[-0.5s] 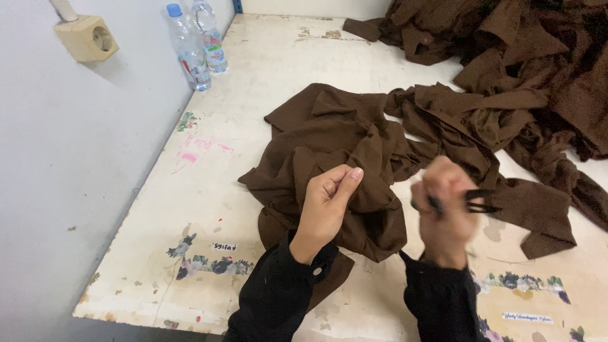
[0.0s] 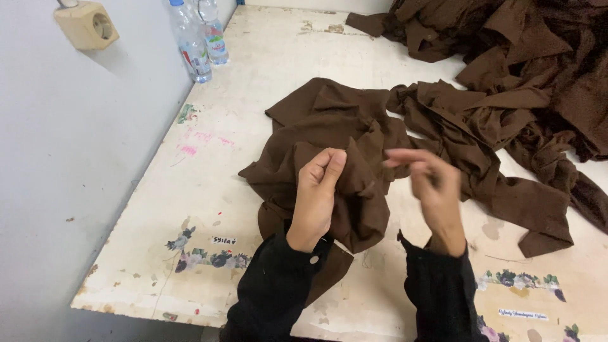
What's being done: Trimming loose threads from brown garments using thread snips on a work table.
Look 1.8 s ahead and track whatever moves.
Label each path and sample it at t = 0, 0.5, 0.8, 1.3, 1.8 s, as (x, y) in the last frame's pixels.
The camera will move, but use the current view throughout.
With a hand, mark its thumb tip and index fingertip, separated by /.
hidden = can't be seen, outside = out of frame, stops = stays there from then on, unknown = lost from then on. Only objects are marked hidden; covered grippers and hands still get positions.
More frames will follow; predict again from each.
brown garment: (328, 157) (344, 151) (344, 156) (342, 163) (334, 154)
black thread snips: (432, 178) (477, 178) (468, 170) (433, 155) (445, 201)
left hand: (341, 152)/(352, 168) (353, 159)/(351, 167) (375, 183)/(391, 179) (355, 175)/(374, 172) (375, 183)/(367, 194)
right hand: (409, 167)/(393, 176) (443, 164)/(427, 161) (443, 157)/(430, 158) (401, 144)/(404, 153) (411, 179)/(415, 164)

